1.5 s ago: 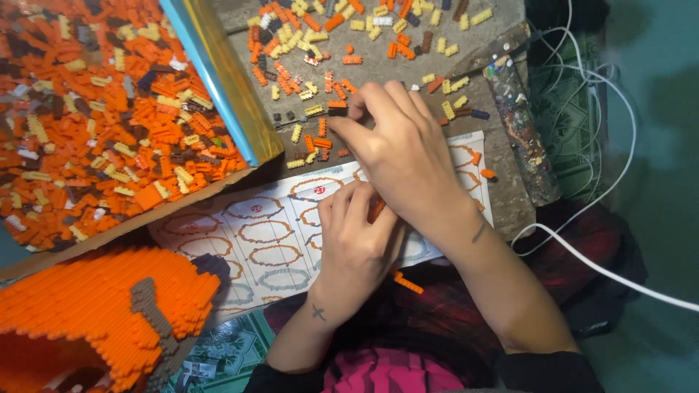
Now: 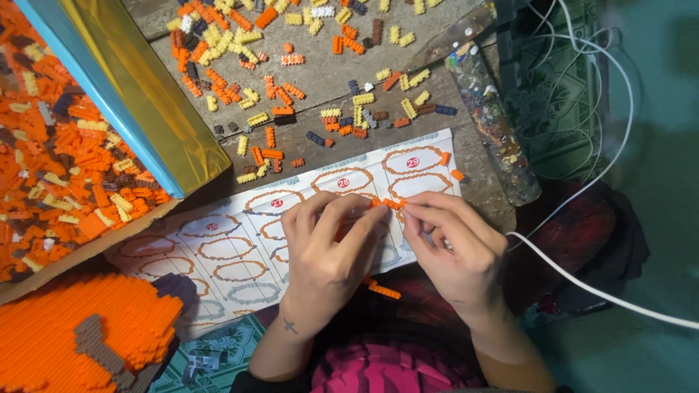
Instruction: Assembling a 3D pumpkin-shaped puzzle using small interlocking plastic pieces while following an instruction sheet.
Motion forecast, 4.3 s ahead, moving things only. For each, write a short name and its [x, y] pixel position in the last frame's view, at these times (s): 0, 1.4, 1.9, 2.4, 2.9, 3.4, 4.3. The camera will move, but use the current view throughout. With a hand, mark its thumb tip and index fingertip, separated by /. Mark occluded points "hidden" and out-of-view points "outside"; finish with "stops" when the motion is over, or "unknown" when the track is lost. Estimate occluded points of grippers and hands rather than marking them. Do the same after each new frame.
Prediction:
curved orange brick chain: [347, 224] [342, 222] [343, 223] [345, 224] [347, 218] [351, 215] [344, 210]
tiny orange brick: [288, 47] [288, 47] [288, 47] [290, 41] [427, 196] [419, 200] [402, 199]
right hand: [412, 202]/[404, 208] [385, 199]/[382, 196] [309, 53]/[297, 50] [299, 33]/[304, 38] [436, 199]/[430, 192] [432, 212]/[422, 201] [416, 208]/[413, 201]

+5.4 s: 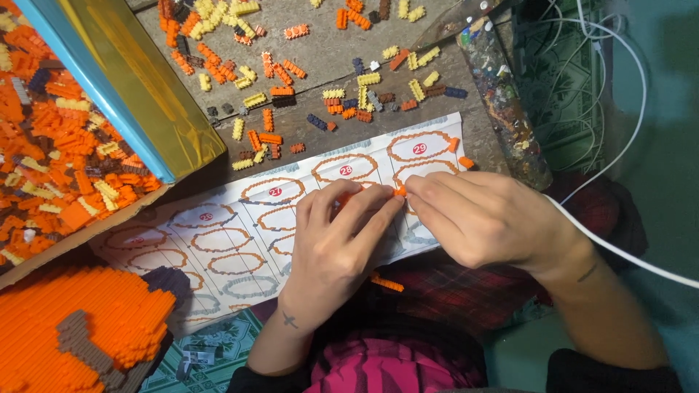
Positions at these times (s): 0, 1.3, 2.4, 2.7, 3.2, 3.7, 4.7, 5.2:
short orange brick: [453, 144] [453, 144] [453, 144] [453, 144] [453, 144] [453, 144] [445, 189] [440, 194]
long orange brick: [466, 163] [466, 163] [466, 163] [466, 163] [466, 163] [467, 147] stops
tiny orange brick: [402, 190] [402, 198] [404, 203] [405, 205] [404, 206] hidden hidden hidden
left hand: [385, 212]/[398, 198] [395, 214]/[399, 204] [391, 219]/[399, 205] [391, 218]/[399, 205] [391, 222]/[399, 205] [390, 221]/[396, 203] [291, 250]/[301, 241] [266, 272]/[268, 284]
right hand: [409, 196]/[415, 196] [416, 211]/[415, 197] [416, 213]/[412, 198] [418, 214]/[415, 198] [415, 220]/[410, 203] [464, 165]/[462, 152] [445, 194]/[448, 189] [445, 182]/[450, 169]

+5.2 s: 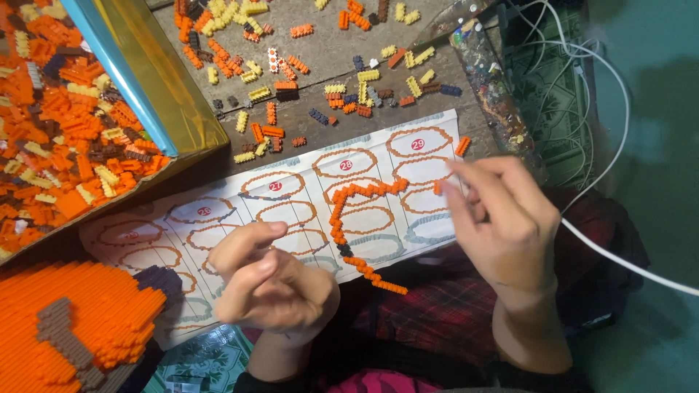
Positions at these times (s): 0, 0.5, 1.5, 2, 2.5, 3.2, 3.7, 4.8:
curved orange brick chain: [339, 201] [344, 201] [354, 192] stops
short orange brick: [438, 188] [438, 188] [428, 185] [423, 183] [410, 181] [403, 181] hidden hidden
long orange brick: [463, 145] [456, 166] [462, 171] [462, 171] [462, 171] [462, 171] hidden hidden
left hand: [266, 255]/[268, 267] [401, 219]/[405, 199] [396, 208]/[398, 188] [394, 209]/[398, 186] [394, 208]/[399, 187] [393, 210]/[398, 188] [388, 213]/[396, 189] [385, 216]/[397, 190]
right hand: [446, 177]/[450, 163] [453, 169]/[457, 163] [431, 198]/[426, 189] [434, 196]/[427, 187] [422, 185]/[418, 181] [416, 189]/[412, 183] [383, 130]/[382, 125] [292, 71]/[292, 59]

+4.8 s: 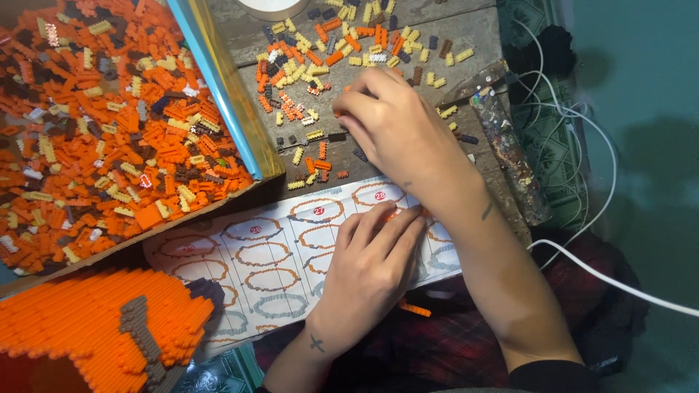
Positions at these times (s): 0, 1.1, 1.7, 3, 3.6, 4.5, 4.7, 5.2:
curved orange brick chain: [384, 221] [377, 227] [366, 230] stops
left hand: [412, 238]/[423, 216] [417, 241]/[423, 226] outside [183, 178]/[196, 149] [211, 171]/[220, 157] [206, 77]/[222, 80] [211, 161]/[212, 144] [207, 165]/[205, 147]
right hand: [340, 116]/[340, 106] [367, 92]/[361, 59] [368, 91]/[356, 70] [370, 95]/[356, 74] [369, 96]/[356, 75] [373, 88]/[358, 70] [369, 88]/[357, 70] [368, 91]/[355, 75]

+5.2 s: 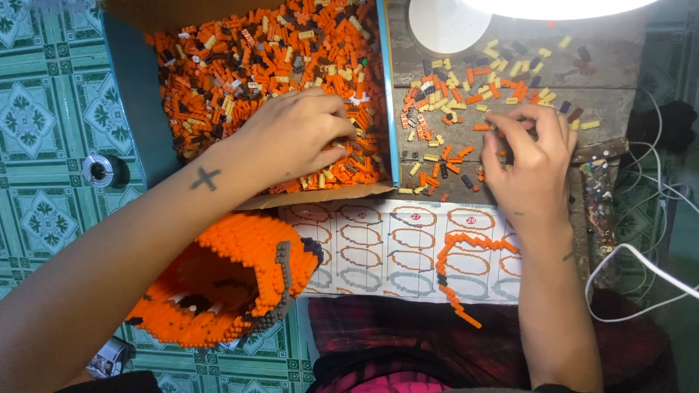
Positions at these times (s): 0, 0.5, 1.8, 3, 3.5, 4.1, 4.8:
left hand: [346, 154]/[346, 139] [302, 132]/[313, 117] [342, 155]/[331, 143] [269, 50]/[282, 44] [269, 21]/[224, 72] [307, 143]/[305, 137] [314, 136]/[296, 143]

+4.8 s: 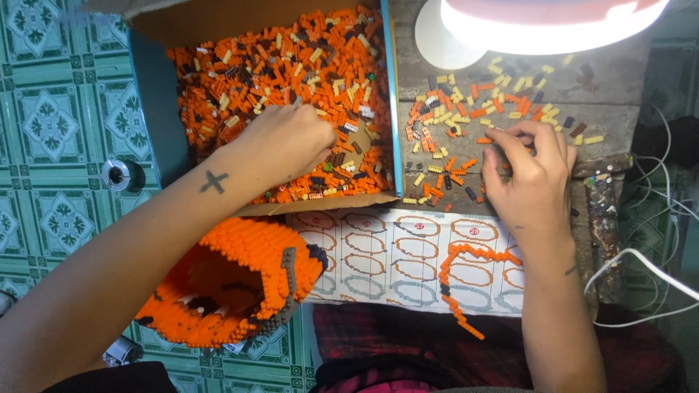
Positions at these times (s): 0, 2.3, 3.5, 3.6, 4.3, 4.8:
curved orange brick chain: [451, 253] [451, 253] [451, 253] [451, 253] [476, 246] [466, 243]
small orange brick: hidden hidden [575, 250] [570, 249] [572, 255] [545, 251]
left hand: [324, 147]/[307, 153] [529, 217]/[516, 221] [477, 321]/[444, 309] [447, 312]/[430, 307] [496, 265]/[515, 257] [491, 258]/[508, 247]
right hand: [494, 149]/[488, 133] [606, 221]/[582, 208] [575, 255]/[579, 244] [571, 254]/[572, 248] [573, 257]/[577, 255] [542, 248]/[548, 253]

